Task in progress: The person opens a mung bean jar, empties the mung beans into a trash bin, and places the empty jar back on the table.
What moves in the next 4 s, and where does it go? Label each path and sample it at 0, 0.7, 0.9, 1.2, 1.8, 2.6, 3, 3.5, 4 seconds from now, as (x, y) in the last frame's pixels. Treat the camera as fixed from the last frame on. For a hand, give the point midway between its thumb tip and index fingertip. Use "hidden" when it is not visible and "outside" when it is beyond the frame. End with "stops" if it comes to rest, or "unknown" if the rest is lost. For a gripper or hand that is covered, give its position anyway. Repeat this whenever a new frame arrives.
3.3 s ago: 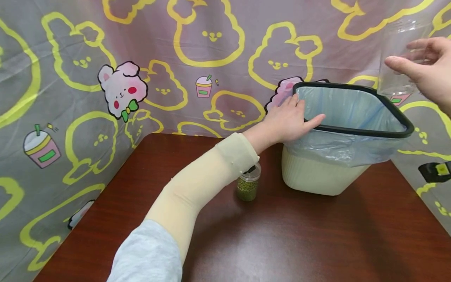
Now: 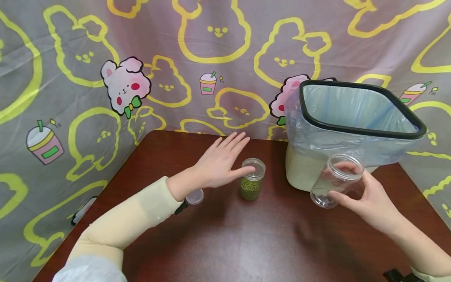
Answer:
empty clear plastic jar: (336, 181) (316, 199) (315, 200) stops
left hand: (251, 153) (232, 160) (227, 162) (221, 161) (213, 158) (206, 153) (203, 148) (200, 145) (212, 143)
right hand: (331, 181) (315, 197) (313, 201) (311, 203) (312, 202) (319, 194) (317, 191) (300, 196) (275, 185)

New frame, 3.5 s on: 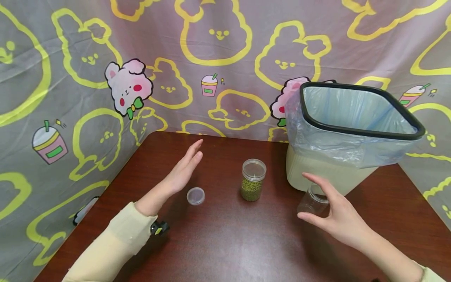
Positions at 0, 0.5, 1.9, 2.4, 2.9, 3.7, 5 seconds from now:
clear jar of mung beans: (253, 181) (253, 181) (253, 181) (256, 180) (264, 168) (276, 168) (281, 168)
clear screw lid of the mung bean jar: (254, 168) (254, 168) (254, 167) (256, 165) (264, 149) (266, 148) (264, 153)
left hand: (202, 145) (213, 143) (223, 145) (221, 143) (230, 135) (252, 134) (264, 148)
right hand: (301, 196) (275, 185) (251, 184) (253, 181) (261, 172) (277, 172) (280, 174)

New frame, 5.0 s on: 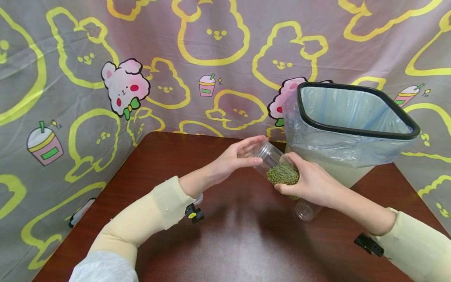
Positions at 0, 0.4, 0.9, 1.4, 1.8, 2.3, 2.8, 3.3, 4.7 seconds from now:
left hand: (262, 148) (260, 151) (260, 152) (260, 158) (261, 153) (260, 152) (260, 152) (262, 156) (262, 150)

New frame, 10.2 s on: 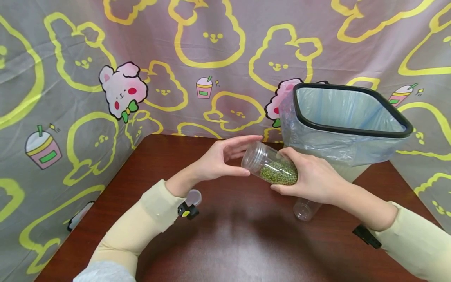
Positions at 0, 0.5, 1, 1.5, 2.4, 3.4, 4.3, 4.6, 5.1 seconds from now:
clear screw lid of the mung bean jar: (253, 157) (254, 155) (253, 159) (252, 159) (253, 161) (252, 163) (238, 152) (234, 156) (230, 182)
left hand: (254, 155) (254, 156) (253, 157) (254, 159) (256, 161) (256, 163) (240, 150) (238, 157) (233, 186)

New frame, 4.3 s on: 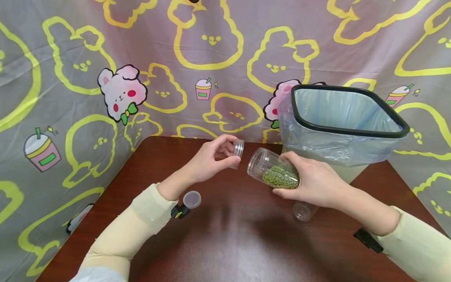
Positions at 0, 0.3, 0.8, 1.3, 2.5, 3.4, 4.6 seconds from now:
clear jar of mung beans: (273, 170) (276, 169) (276, 169) (277, 166) (284, 165) (324, 123) (354, 63)
clear screw lid of the mung bean jar: (236, 153) (232, 157) (229, 183) (227, 196) stops
left hand: (238, 150) (237, 158) (232, 187) (228, 199) (233, 196) (255, 141) (315, 110)
right hand: (276, 176) (279, 175) (279, 175) (281, 172) (288, 170) (323, 132) (358, 66)

